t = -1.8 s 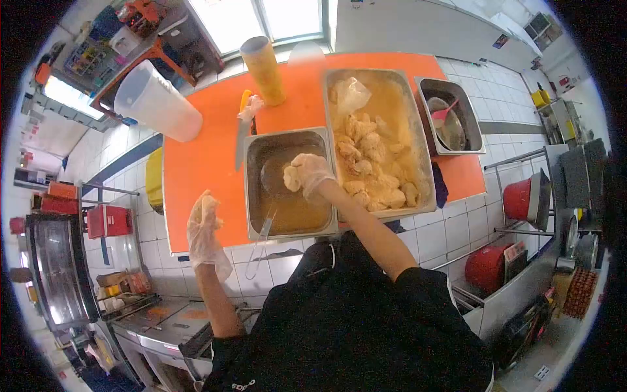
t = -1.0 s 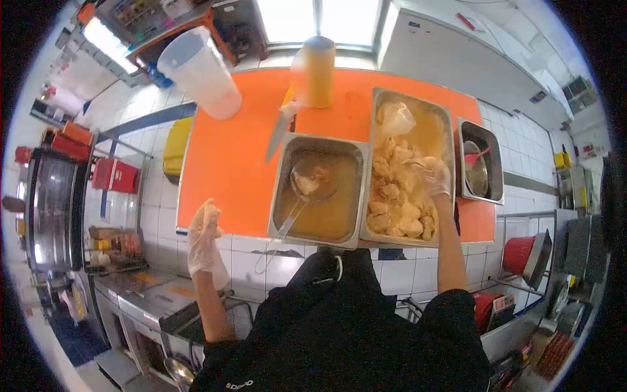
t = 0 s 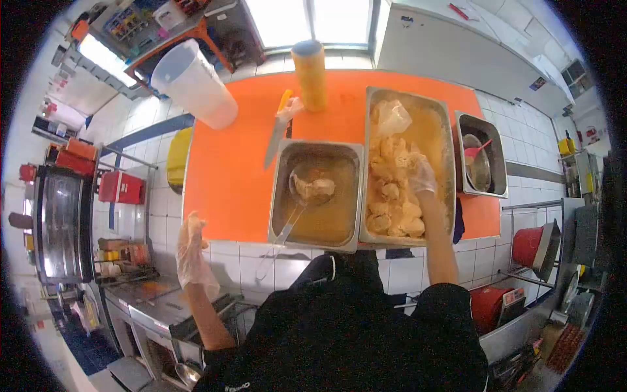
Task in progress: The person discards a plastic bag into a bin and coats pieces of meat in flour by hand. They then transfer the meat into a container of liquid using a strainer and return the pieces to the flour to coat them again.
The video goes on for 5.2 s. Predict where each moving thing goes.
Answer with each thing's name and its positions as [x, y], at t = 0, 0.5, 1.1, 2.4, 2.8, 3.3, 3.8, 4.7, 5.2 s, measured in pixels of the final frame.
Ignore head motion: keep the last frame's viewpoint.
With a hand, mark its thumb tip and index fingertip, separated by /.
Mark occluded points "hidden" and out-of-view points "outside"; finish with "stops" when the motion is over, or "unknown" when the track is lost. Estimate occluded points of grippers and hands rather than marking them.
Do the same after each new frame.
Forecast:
floured chicken piece: [415, 163] [322, 173] [295, 166] stops
floured chicken piece: hidden hidden [394, 181] [314, 165] stops
floured chicken piece: hidden hidden hidden [382, 213] [394, 196] [327, 182] [343, 185] stops
floured chicken piece: hidden hidden hidden hidden hidden hidden hidden [413, 212] [343, 215]
left hand: [195, 219]/[195, 213] [222, 209]/[218, 199] [211, 218]/[213, 211] [207, 233]/[208, 225] [202, 238]/[205, 232] [205, 238]/[207, 230] [202, 244]/[203, 237] [211, 238]/[211, 232] [215, 241]/[214, 233]
right hand: [411, 162]/[410, 155] [329, 178]/[331, 170] [391, 189]/[392, 184] [382, 216]/[381, 210] [389, 199]/[392, 194] [336, 182]/[338, 173] [377, 211]/[377, 204] [418, 200]/[420, 198] [347, 223]/[349, 221]

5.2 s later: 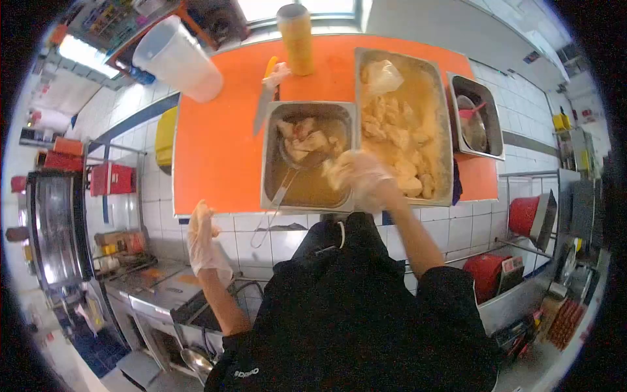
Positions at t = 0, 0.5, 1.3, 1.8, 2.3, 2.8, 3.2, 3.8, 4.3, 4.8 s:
floured chicken piece: [338, 171] [333, 190] [333, 190] hidden hidden hidden hidden hidden hidden hidden
floured chicken piece: [373, 127] [376, 127] [363, 148] [317, 181] [317, 181] [317, 181] [317, 181] [317, 181] hidden hidden
floured chicken piece: hidden hidden hidden hidden [397, 116] [402, 132] [347, 159] [327, 189] stops
floured chicken piece: hidden hidden hidden hidden hidden hidden hidden hidden [393, 145] [352, 168]
left hand: [206, 208]/[205, 202] [185, 223]/[188, 218] [186, 219]/[187, 213] [178, 227]/[180, 222] [182, 243]/[183, 238] [196, 224]/[194, 220] [198, 229]/[197, 223] [197, 232]/[197, 227] [202, 231]/[202, 229] [205, 225]/[207, 221]
right hand: [344, 180]/[345, 177] [375, 139]/[372, 133] [366, 145]/[371, 145] [362, 132]/[370, 128] [400, 112]/[396, 112] [401, 120]/[402, 123] [352, 160]/[349, 155] [389, 145]/[392, 142] [394, 147]/[397, 144] [346, 164]/[356, 160]

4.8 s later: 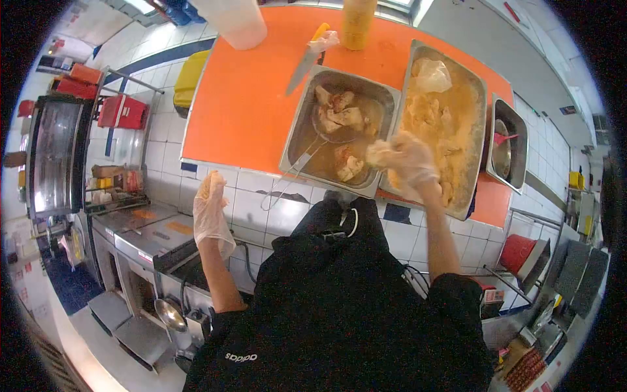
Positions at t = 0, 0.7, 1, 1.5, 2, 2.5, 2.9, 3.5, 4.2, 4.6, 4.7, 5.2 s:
floured chicken piece: [382, 154] [359, 145] [359, 145] [359, 145] [359, 145] hidden hidden hidden hidden hidden hidden hidden
floured chicken piece: hidden hidden [453, 173] [450, 176] [383, 155] [354, 148] stops
floured chicken piece: hidden hidden hidden hidden hidden hidden hidden [437, 173] [432, 170] [440, 168] [442, 168] [399, 142]
left hand: [218, 174]/[219, 171] [214, 180]/[210, 175] [221, 168]/[220, 165] [246, 161]/[229, 151] [225, 176]/[216, 170] [227, 217]/[214, 214] [242, 208]/[225, 203] [265, 201]/[247, 195] [240, 187]/[222, 184] [218, 186]/[203, 181] [212, 187]/[199, 182] [205, 185]/[193, 182]
right hand: [382, 149]/[392, 148] [434, 185]/[439, 179] [444, 169]/[450, 164] [441, 168]/[448, 162] [377, 157]/[383, 145] [423, 168]/[429, 163] [432, 188]/[437, 181] [430, 177]/[437, 171] [428, 174]/[435, 169] [436, 169]/[445, 165] [438, 167]/[447, 164] [411, 146]/[414, 134]

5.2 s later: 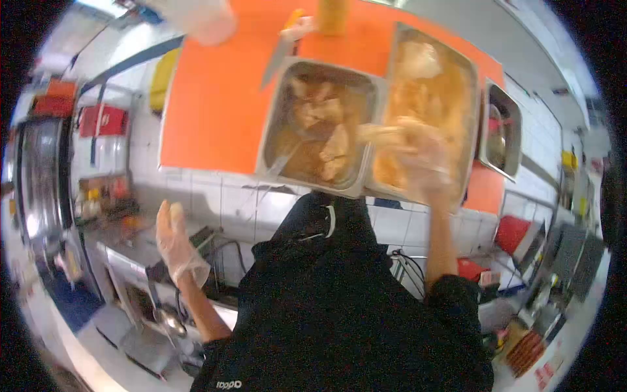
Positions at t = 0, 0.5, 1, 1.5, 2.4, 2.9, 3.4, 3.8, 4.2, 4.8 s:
floured chicken piece: [384, 135] [308, 159] [308, 159] [308, 159] hidden hidden hidden hidden hidden hidden
floured chicken piece: hidden hidden [419, 174] [434, 153] [308, 171] stops
floured chicken piece: hidden hidden hidden hidden [441, 140] [448, 132] [320, 155] stops
floured chicken piece: hidden hidden hidden hidden hidden hidden [443, 169] [438, 165] [447, 146] [398, 145]
left hand: [178, 205]/[167, 200] [175, 196]/[164, 190] [183, 195]/[175, 191] [173, 213]/[166, 210] [166, 207]/[157, 201] [171, 206]/[160, 201] [183, 203]/[171, 195] [176, 211]/[166, 206] [183, 205]/[172, 198] [177, 213]/[168, 209]
right hand: [396, 143]/[400, 129] [399, 174]/[400, 160] [408, 173]/[415, 171] [422, 157]/[426, 151] [436, 132]/[437, 131] [449, 124]/[449, 126] [336, 158]/[331, 146] [428, 156]/[435, 152] [449, 141]/[452, 126] [397, 137]/[396, 133]

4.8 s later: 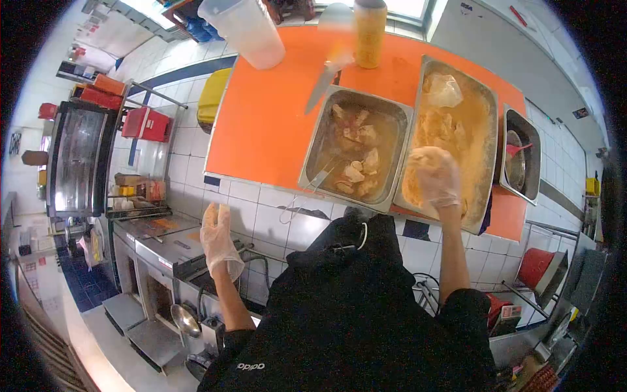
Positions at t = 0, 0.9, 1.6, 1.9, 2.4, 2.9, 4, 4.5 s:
floured chicken piece: [421, 162] [337, 179] stops
floured chicken piece: hidden [461, 203] [429, 143] [375, 126] stops
floured chicken piece: hidden hidden hidden hidden [446, 204] [456, 178] [362, 167] [362, 167]
floured chicken piece: hidden hidden hidden hidden hidden hidden [445, 120] [452, 137]
left hand: [224, 206]/[214, 202] [229, 204]/[217, 199] [227, 208]/[215, 203] [233, 204]/[221, 197] [216, 222]/[209, 220] [236, 195]/[224, 192] [219, 221]/[208, 220] [223, 220]/[209, 220]
right hand: [421, 155]/[421, 152] [461, 198]/[465, 192] [431, 138]/[438, 143] [378, 121]/[381, 118] [443, 200]/[446, 195] [459, 177]/[463, 173] [436, 112]/[438, 114] [442, 131]/[447, 132]

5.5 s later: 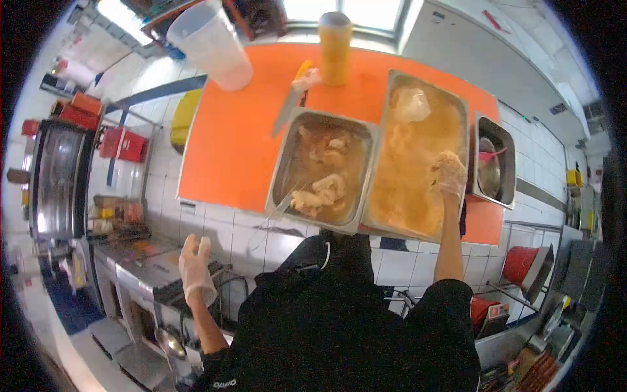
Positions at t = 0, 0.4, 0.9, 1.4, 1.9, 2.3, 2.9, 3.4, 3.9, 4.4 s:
wire mesh strainer with long handle: [298, 184] [298, 184] [298, 184] [304, 186] [343, 146] [384, 147] [363, 173] [378, 173] [331, 187] [356, 205]
floured chicken piece: [446, 164] [413, 153] [305, 156] [289, 159] hidden hidden hidden hidden hidden hidden
left hand: [205, 239]/[191, 236] [206, 241]/[199, 237] [260, 226]/[263, 239] [279, 212]/[283, 228] [245, 268]/[261, 258] [267, 287]/[281, 279] [285, 267]/[293, 261] [255, 290]/[263, 283] [217, 283]/[229, 275] [189, 253]/[200, 247]
right hand: [440, 161]/[441, 161] [407, 153]/[407, 151] [313, 153]/[318, 147] [296, 192]/[291, 177] [363, 118]/[357, 112] [424, 133]/[423, 122] [391, 180]/[386, 174] [416, 176]/[419, 166] [345, 202]/[348, 193] [398, 213]/[394, 207]

